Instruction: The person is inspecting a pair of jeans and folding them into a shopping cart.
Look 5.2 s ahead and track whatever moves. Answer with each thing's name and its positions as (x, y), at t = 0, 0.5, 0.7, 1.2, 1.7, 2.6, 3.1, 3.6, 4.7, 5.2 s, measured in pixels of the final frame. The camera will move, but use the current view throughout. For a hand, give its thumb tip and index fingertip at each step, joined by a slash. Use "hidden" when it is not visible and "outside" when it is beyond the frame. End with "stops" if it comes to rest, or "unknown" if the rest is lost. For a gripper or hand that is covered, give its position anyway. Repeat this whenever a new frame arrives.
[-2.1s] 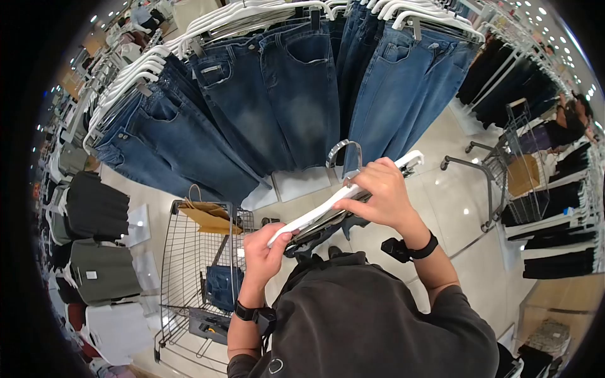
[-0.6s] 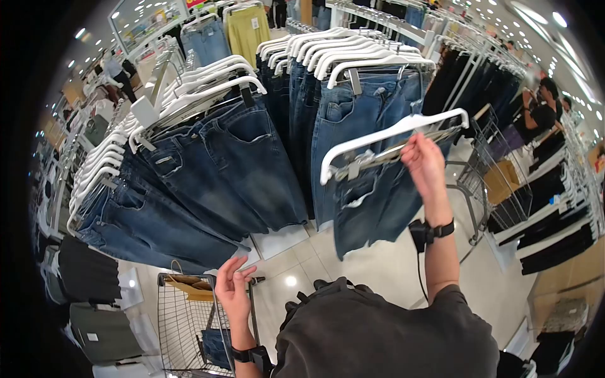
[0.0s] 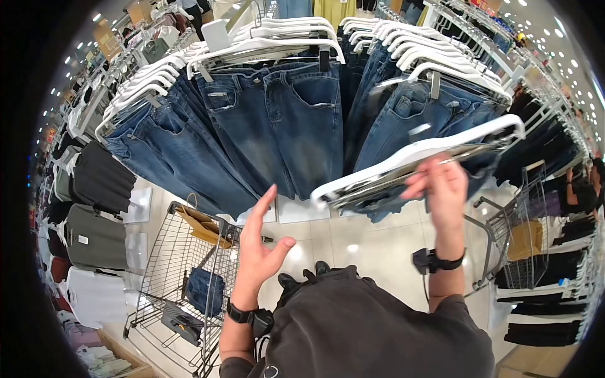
white plastic clip hanger: (421, 153) (297, 177) (246, 165) (129, 141) (137, 188) (122, 213) (184, 221) (172, 238) (200, 176) (499, 144)
blue jeans with cream inner waistband: (406, 194) (337, 216) (320, 217) (285, 228) (273, 247) (276, 259) (289, 238) (249, 269) (281, 268) (280, 263)
left hand: (296, 232)/(275, 193) (294, 221)/(291, 199) (283, 221)/(282, 211) (269, 220)/(263, 211) (267, 236)/(265, 224) (254, 232)/(256, 225) (252, 231)/(264, 239) (221, 236)/(240, 258) (269, 238)/(275, 227) (263, 225)/(269, 219)
right hand: (435, 159)/(421, 168) (381, 168)/(361, 174) (367, 175)/(346, 176) (318, 225)/(318, 196) (268, 235)/(266, 209) (252, 213)/(252, 197) (202, 264)/(184, 235) (298, 251)/(289, 225) (341, 200)/(338, 194) (515, 190)/(505, 188)

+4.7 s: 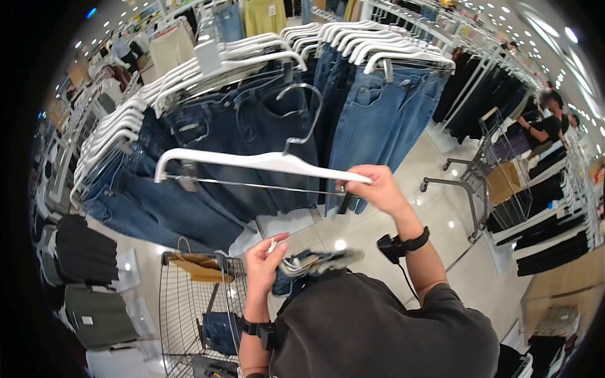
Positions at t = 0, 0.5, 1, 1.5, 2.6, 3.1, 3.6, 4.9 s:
white plastic clip hanger: (279, 163) (461, 100) (451, 72) (438, 58) (412, 121) stops
blue jeans with cream inner waistband: (307, 269) (303, 266) (311, 253) (325, 254) (310, 284) (267, 330) (255, 339) (265, 332)
left hand: (287, 245)/(288, 234) (275, 236)/(277, 230) (276, 234)/(278, 231) (285, 233)/(289, 231) (266, 270)/(274, 277) (230, 319)/(232, 321) (202, 343)/(181, 326) (228, 348)/(223, 327)
right hand: (346, 186)/(340, 182) (479, 137)/(471, 139) (474, 94)/(468, 100) (460, 73)/(454, 76) (384, 152)/(381, 145) (300, 311)/(303, 292) (315, 271)/(314, 263) (329, 259)/(328, 256)

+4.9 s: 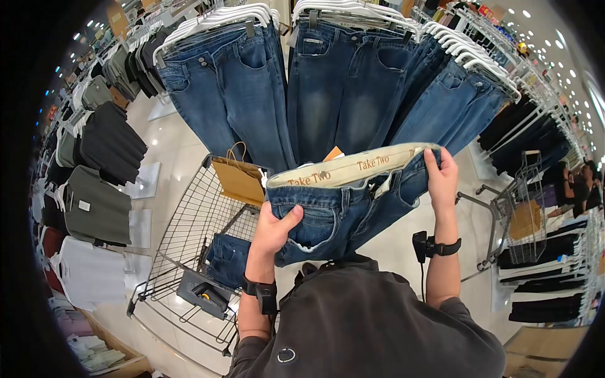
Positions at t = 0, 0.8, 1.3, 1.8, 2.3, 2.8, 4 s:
blue jeans with cream inner waistband: (345, 203) (337, 224) (348, 220) (349, 217) (345, 220) (340, 221) (339, 205)
left hand: (300, 206)/(300, 187) (318, 200)/(299, 182) (321, 214)/(322, 197) (305, 211)/(309, 204) (303, 215)/(318, 206) (296, 215)/(307, 205) (336, 224)/(338, 217)
right hand: (427, 149)/(422, 152) (345, 202)/(342, 196) (351, 195)/(350, 187) (368, 182)/(369, 168) (356, 184)/(363, 164) (364, 190)/(367, 180) (354, 204)/(351, 210)

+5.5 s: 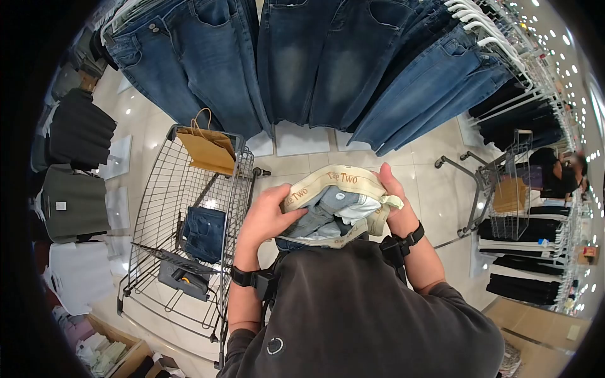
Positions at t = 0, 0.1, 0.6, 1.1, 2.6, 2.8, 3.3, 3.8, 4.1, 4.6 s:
blue jeans with cream inner waistband: (336, 210) (332, 210) (324, 209) (325, 203) (326, 179) (326, 177) (324, 182) (315, 181) (318, 184) (320, 211)
left hand: (304, 212)/(294, 196) (295, 208)/(287, 192) (280, 197)/(270, 182) (267, 198)/(254, 174) (269, 191)/(262, 178) (267, 195)/(262, 177) (252, 197)/(256, 181) (238, 193)/(236, 182) (243, 202)/(224, 178) (217, 214)/(210, 201)
right hand: (387, 162)/(347, 174) (387, 162)/(348, 175) (386, 157)/(343, 172) (371, 190)/(353, 177) (388, 145)/(393, 144) (387, 147)/(385, 136) (397, 142)/(383, 133) (376, 152)/(377, 144) (378, 147)/(385, 140) (403, 149)/(408, 141)

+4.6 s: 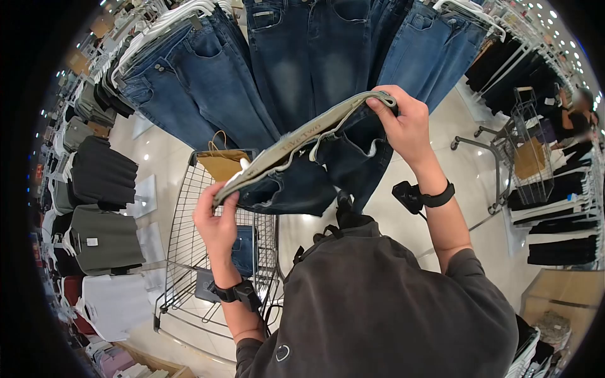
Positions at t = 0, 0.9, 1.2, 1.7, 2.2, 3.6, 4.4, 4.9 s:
blue jeans with cream inner waistband: (317, 168) (353, 177) (342, 181) (327, 168) (306, 142) (335, 134) (313, 173) (297, 171)
left hand: (235, 192)/(228, 182) (335, 185)/(326, 176) (327, 176)/(321, 172) (290, 168)/(284, 168) (237, 136)/(230, 130) (297, 119)/(286, 116) (308, 120)/(301, 104) (260, 133)/(252, 121)
right hand: (369, 99)/(374, 93) (345, 166)/(335, 148) (364, 172)/(361, 167) (368, 154)/(368, 152) (361, 178)/(362, 169) (367, 100)/(369, 100) (324, 189)/(317, 194) (314, 181)/(305, 190)

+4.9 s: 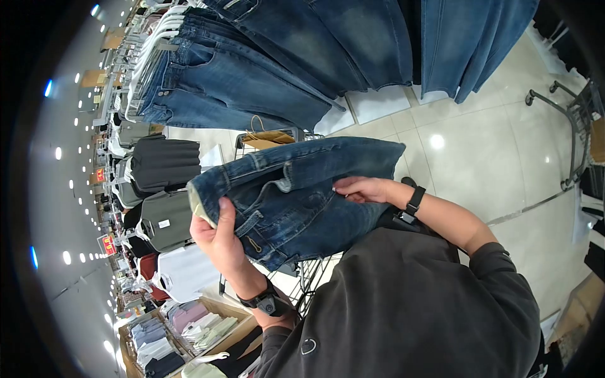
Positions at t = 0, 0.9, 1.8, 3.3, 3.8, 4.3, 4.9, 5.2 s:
blue jeans with cream inner waistband: (298, 197) (303, 174) (297, 170) (286, 191) (281, 199) (306, 211) (319, 238) (319, 244)
left hand: (226, 199)/(217, 187) (230, 201)/(229, 193) (233, 196)/(233, 189) (232, 211)/(232, 203) (227, 215)/(225, 206) (255, 203)/(257, 200) (336, 238)/(330, 221) (313, 243)/(292, 217)
right hand: (335, 186)/(328, 192) (376, 160)/(389, 154) (382, 150)/(396, 150) (369, 168)/(363, 148) (369, 174)/(361, 148) (377, 186)/(374, 162) (339, 216)/(341, 201) (330, 236)/(332, 231)

